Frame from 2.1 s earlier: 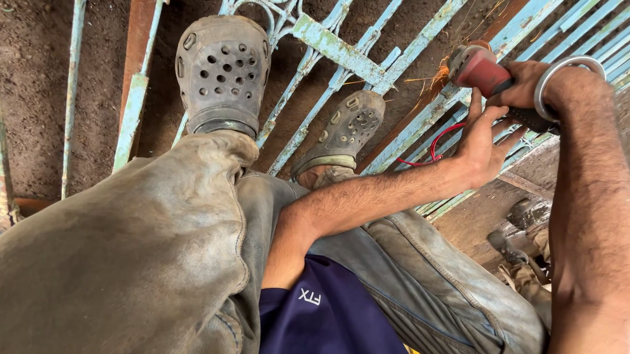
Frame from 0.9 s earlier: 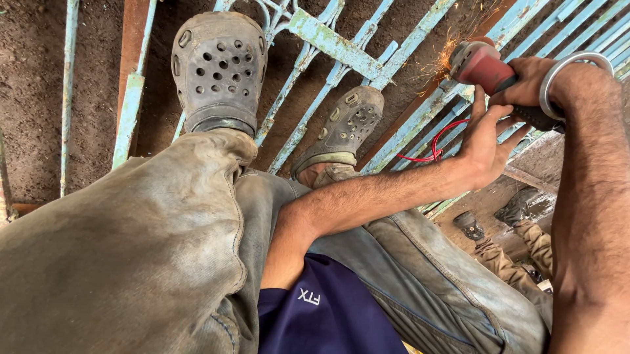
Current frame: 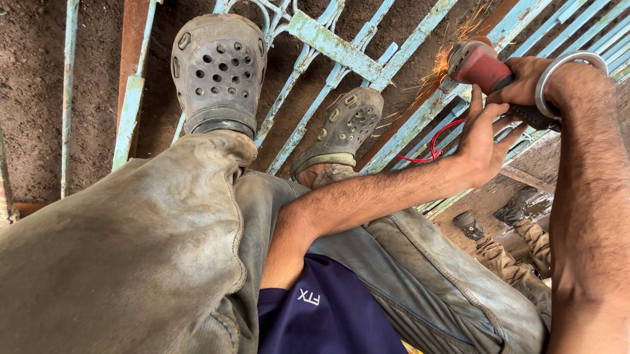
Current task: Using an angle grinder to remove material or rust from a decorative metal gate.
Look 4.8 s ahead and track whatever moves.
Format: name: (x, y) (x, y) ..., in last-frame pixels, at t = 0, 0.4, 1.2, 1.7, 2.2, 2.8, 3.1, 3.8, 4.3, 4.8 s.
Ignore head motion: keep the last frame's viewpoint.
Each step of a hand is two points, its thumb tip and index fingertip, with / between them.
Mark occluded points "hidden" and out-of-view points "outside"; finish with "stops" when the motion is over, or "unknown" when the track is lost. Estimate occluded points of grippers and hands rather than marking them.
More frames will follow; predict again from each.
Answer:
left hand: (506, 110)/(477, 83) (501, 113)/(473, 87) (498, 114)/(471, 90) (506, 113)/(477, 88) (505, 115)/(476, 90) (502, 116)/(472, 90) (503, 115)/(473, 90) (496, 115)/(467, 91) stops

